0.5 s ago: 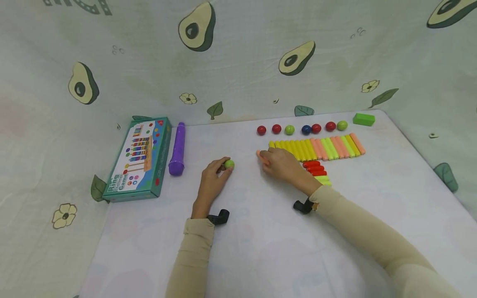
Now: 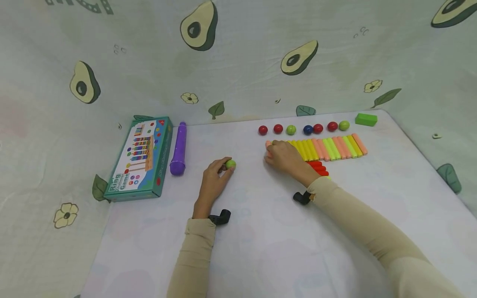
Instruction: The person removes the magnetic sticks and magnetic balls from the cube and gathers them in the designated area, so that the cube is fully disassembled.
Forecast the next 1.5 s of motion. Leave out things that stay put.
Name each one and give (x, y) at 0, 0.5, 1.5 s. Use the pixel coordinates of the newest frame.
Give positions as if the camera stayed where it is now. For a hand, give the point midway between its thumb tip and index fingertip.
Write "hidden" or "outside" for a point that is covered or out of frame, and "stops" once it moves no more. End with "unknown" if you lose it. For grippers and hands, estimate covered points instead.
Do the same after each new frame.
light green magnetic ball: (231, 165) (235, 163) (253, 135)
right hand: (271, 155) (257, 159) (253, 137)

